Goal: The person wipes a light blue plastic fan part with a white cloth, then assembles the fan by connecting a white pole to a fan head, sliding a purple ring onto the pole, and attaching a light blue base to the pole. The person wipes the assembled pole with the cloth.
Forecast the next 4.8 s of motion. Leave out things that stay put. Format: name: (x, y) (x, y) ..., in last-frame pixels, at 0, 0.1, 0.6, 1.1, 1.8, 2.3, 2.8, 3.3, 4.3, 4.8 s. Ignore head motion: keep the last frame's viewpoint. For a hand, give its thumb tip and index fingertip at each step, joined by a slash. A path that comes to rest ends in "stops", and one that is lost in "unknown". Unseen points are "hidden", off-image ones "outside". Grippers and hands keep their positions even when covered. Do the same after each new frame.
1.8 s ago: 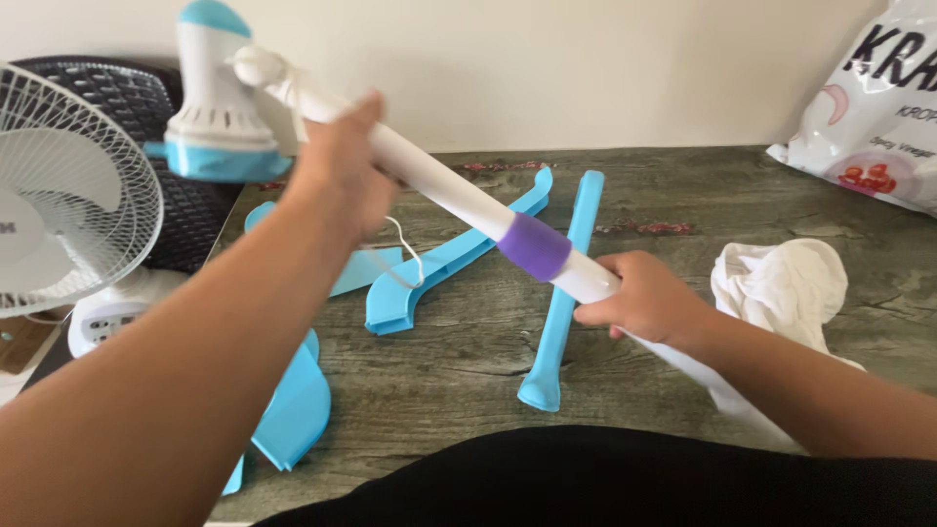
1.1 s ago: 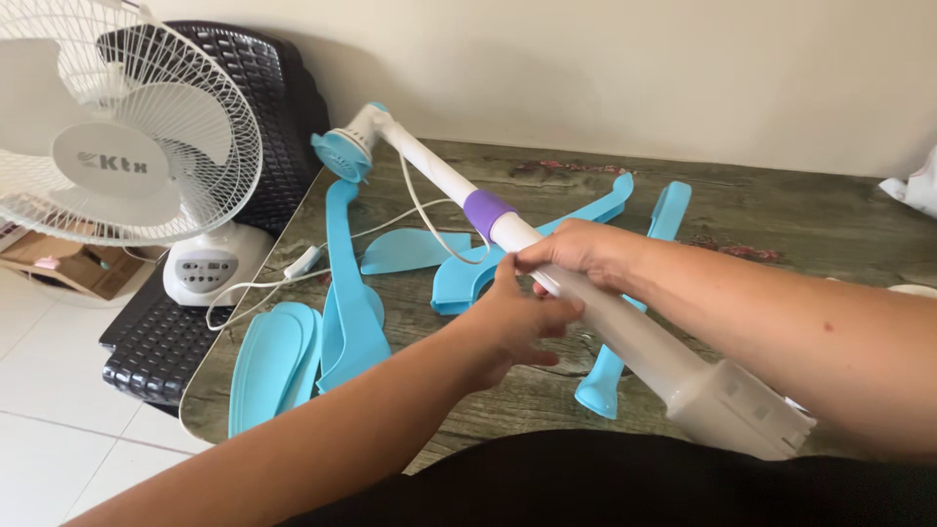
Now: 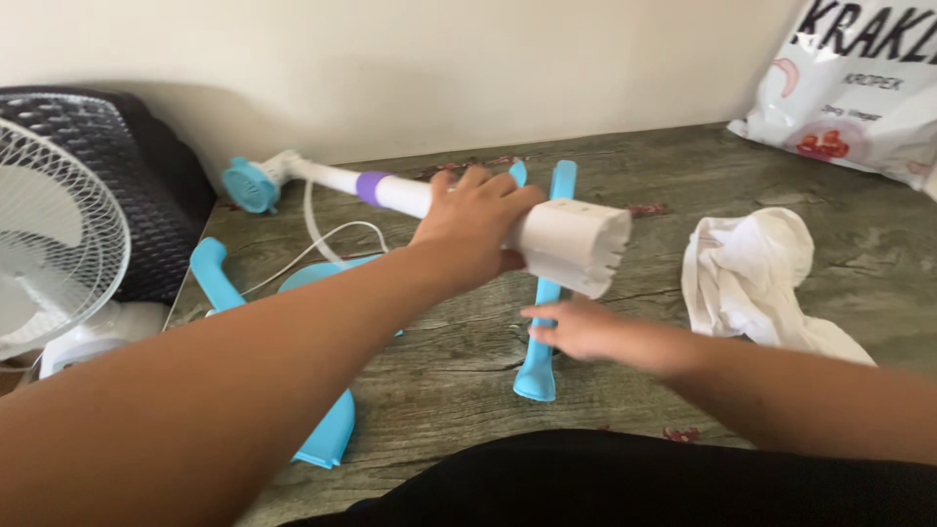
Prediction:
white fan pole with motor head and purple ring: (372, 187) (367, 190) (354, 200) (351, 206) (338, 181) (339, 181) (359, 189) (365, 214) (362, 232) (366, 237)
light blue fan base leg: (548, 290) (563, 301) (626, 252) (638, 273) (649, 234) (692, 247) (689, 256) (839, 229) (829, 221) (836, 230)
left hand: (522, 267)/(538, 205) (515, 272)/(530, 213) (495, 286)/(508, 233) (484, 264)/(482, 212) (463, 191)/(459, 194) (462, 187)/(458, 193) (493, 197)/(497, 200) (516, 228)/(519, 230) (514, 253)/(512, 258) (511, 281)/(512, 289)
right hand: (536, 333)/(526, 313) (557, 336)/(540, 317) (632, 294)/(610, 256) (624, 312)/(641, 284) (658, 343)/(639, 300) (654, 302)/(651, 276) (627, 218)/(622, 208) (698, 220)/(698, 210) (669, 254)/(687, 242) (653, 277)/(668, 270)

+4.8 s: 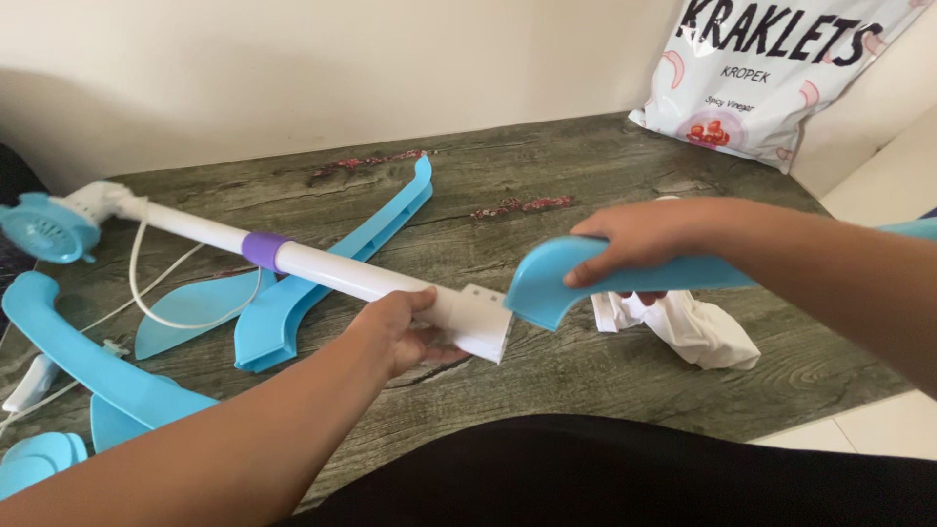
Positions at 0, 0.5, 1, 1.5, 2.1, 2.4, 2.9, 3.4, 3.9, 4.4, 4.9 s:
white fan pole with motor head and purple ring: (263, 250) (277, 248) (271, 248) (256, 249) (289, 227) (284, 229) (311, 215) (303, 210) (312, 212) (317, 200) (302, 198)
light blue fan base leg: (695, 268) (671, 303) (705, 259) (694, 229) (699, 266) (701, 239) (703, 217) (695, 167) (705, 197) (706, 189) (712, 327)
left hand: (430, 291)/(433, 298) (431, 314)/(427, 326) (430, 294)/(429, 312) (429, 275)/(432, 289) (444, 274)/(447, 292) (441, 274)/(445, 295) (463, 257)/(473, 268) (458, 237)/(474, 262) (465, 244)/(477, 264) (472, 234)/(472, 247) (411, 217)/(422, 234)
right hand: (565, 285)/(582, 276) (530, 310)/(548, 306) (504, 285)/(521, 282) (545, 337)/(526, 316) (538, 332)/(509, 296) (532, 311)/(500, 280) (575, 284)/(513, 263) (591, 261)/(521, 251) (567, 267)/(516, 244) (598, 268)/(531, 225) (577, 270)/(549, 242)

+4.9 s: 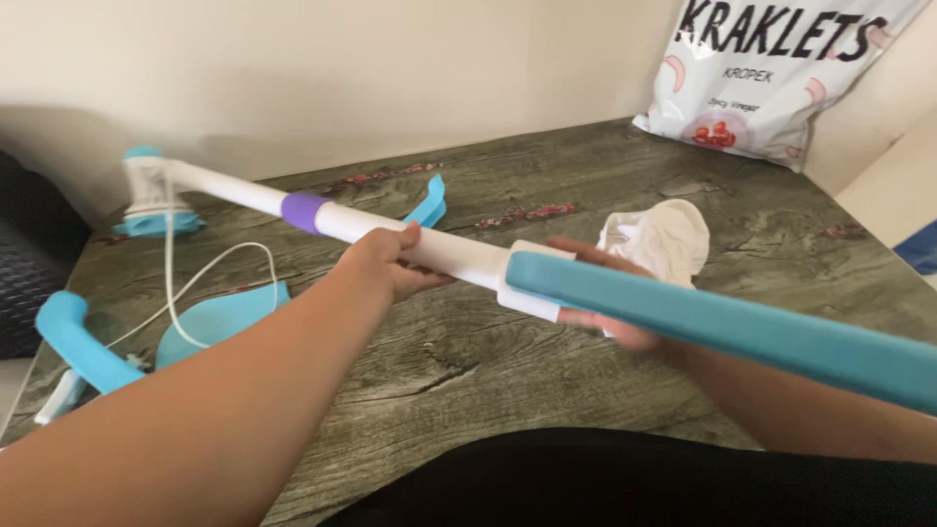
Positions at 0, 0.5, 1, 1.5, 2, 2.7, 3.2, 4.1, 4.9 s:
white fan pole with motor head and purple ring: (305, 212) (280, 224) (269, 246) (274, 261) (270, 259) (272, 254) (281, 248) (292, 254) (290, 254)
light blue fan base leg: (717, 322) (730, 329) (622, 331) (558, 373) (534, 364) (633, 358) (660, 314) (624, 386) (590, 391)
light blue fan base leg: (425, 208) (425, 208) (425, 208) (425, 208) (319, 261) (579, 173) (704, 217) (766, 246) (775, 243)
left hand: (411, 226)/(423, 241) (397, 226)/(403, 231) (392, 238)/(402, 237) (400, 268)/(412, 266) (391, 273)/(404, 277) (390, 233)/(400, 242) (428, 208)/(441, 216) (461, 237)/(463, 256) (462, 246)/(460, 267)
right hand: (573, 270)/(547, 244) (558, 299)/(542, 288) (513, 248)/(507, 204) (420, 244)/(407, 228) (362, 287)/(346, 273) (598, 219)/(587, 193) (701, 259)/(674, 207) (703, 279)/(693, 239) (699, 279)/(693, 245)

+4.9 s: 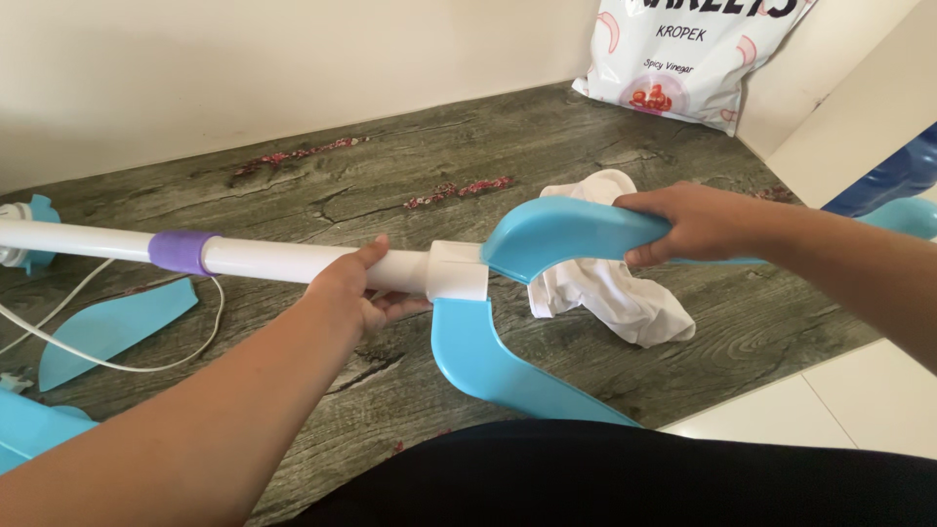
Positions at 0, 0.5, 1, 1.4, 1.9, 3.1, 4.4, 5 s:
white fan pole with motor head and purple ring: (182, 252) (164, 256) (174, 277) (170, 277) (181, 275) (162, 263) (192, 228) (191, 222)
light blue fan base leg: (520, 381) (485, 386) (466, 396) (463, 391) (469, 396) (493, 389) (509, 380) (539, 372)
light blue fan base leg: (681, 237) (676, 244) (678, 233) (671, 215) (663, 213) (653, 172) (637, 172) (633, 134)
left hand: (384, 236)/(386, 258) (369, 249)/(374, 278) (379, 277)/(386, 303) (375, 272)/(380, 296) (386, 278)/(389, 303) (370, 256)/(378, 285) (388, 226)/(402, 252) (393, 215)/(402, 243)
right hand: (621, 267)/(618, 231) (591, 278)/(603, 244) (573, 287)/(589, 251) (567, 273)/(581, 239) (523, 272)/(556, 239) (505, 268)/(490, 260) (494, 237)/(471, 243) (492, 229)/(464, 240)

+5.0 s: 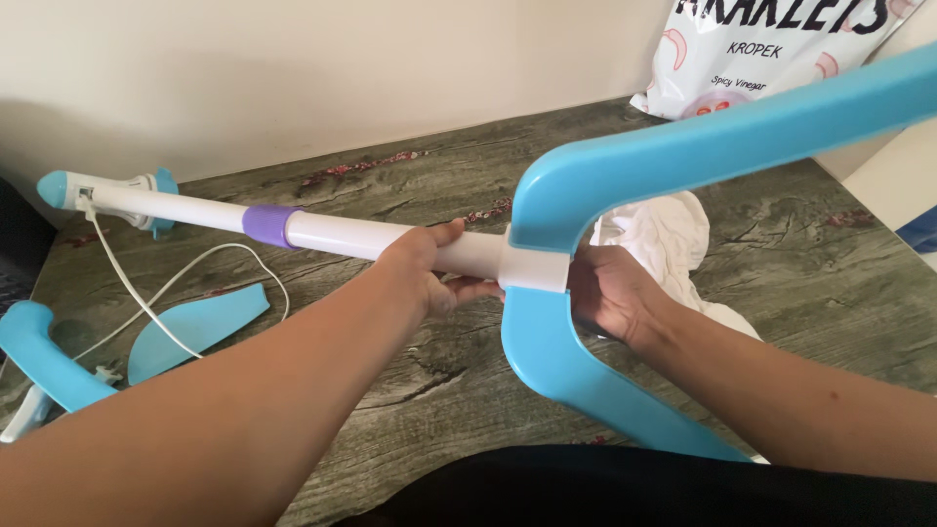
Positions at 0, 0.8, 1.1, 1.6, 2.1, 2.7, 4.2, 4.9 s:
white fan pole with motor head and purple ring: (269, 224) (279, 204) (276, 200) (267, 198) (265, 205) (258, 216) (282, 224) (267, 250)
light blue fan base leg: (600, 388) (578, 384) (574, 385) (578, 381) (571, 389) (621, 387) hidden (666, 220)
light blue fan base leg: (717, 143) (716, 157) (712, 139) (702, 117) (696, 132) (708, 142) (746, 266) (815, 279)
left hand: (456, 222)/(462, 250) (453, 210)/(467, 238) (451, 205)/(458, 233) (442, 197)/(454, 229) (439, 205)/(460, 229) (438, 201)/(454, 220) (412, 184)/(429, 200) (419, 201)/(432, 209)
right hand: (556, 238)/(524, 249) (561, 292)/(535, 233) (559, 283)/(531, 228) (570, 277)/(540, 225) (556, 289)/(515, 259) (569, 250)/(539, 230) (582, 218)/(579, 192) (420, 215)/(408, 194)

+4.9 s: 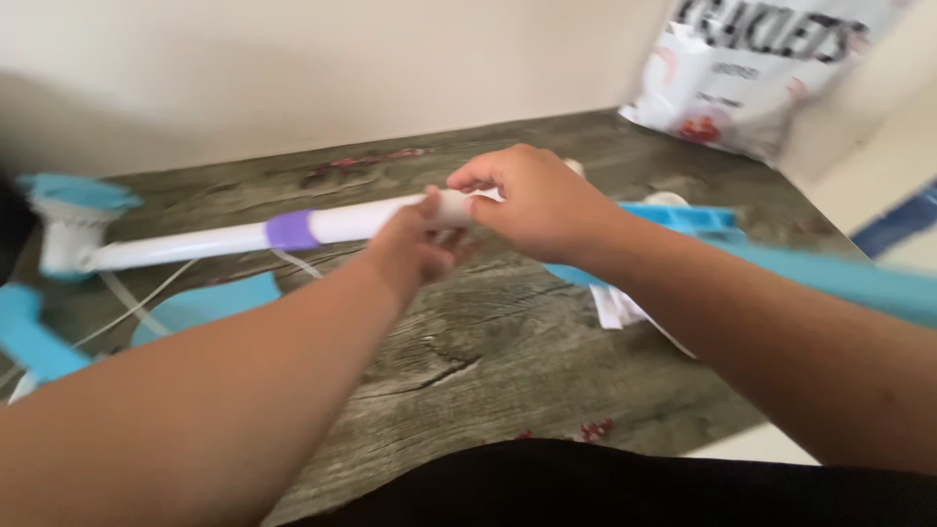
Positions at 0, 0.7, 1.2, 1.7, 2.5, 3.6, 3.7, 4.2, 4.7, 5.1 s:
white fan pole with motor head and purple ring: (291, 230) (291, 255) (227, 263) (279, 261) (264, 254) (278, 257) (282, 255) (277, 247) (280, 237) (277, 236)
light blue fan base leg: (674, 218) (639, 331) (605, 298) (673, 273) (608, 241) (624, 240) (632, 239) (738, 214) hidden hidden
light blue fan base leg: (805, 274) (574, 372) (539, 353) (603, 367) (735, 376) (577, 394) (580, 395) (584, 389) (617, 379) (614, 377)
light blue fan base leg: (35, 346) (35, 346) (68, 391) (300, 139) (701, 203) (715, 24) (736, 49) (661, 242) (769, 263) (754, 242)
left hand: (433, 193)/(443, 202) (453, 263)/(463, 261) (400, 264)/(406, 260) (435, 248)/(439, 259) (421, 221)/(423, 232) (442, 253)/(446, 263) (448, 256)/(454, 265) (457, 247)/(466, 254) (464, 225)/(462, 235) (464, 226)/(462, 236)
right hand: (457, 199)/(443, 181) (208, 373)/(159, 364) (148, 387)/(122, 386) (343, 159)/(253, 84) (696, 246)/(674, 156) outside/(794, 1) (778, 36)/(785, 37) (620, 265)/(622, 224) (638, 262)/(640, 229) (634, 246)/(635, 215)

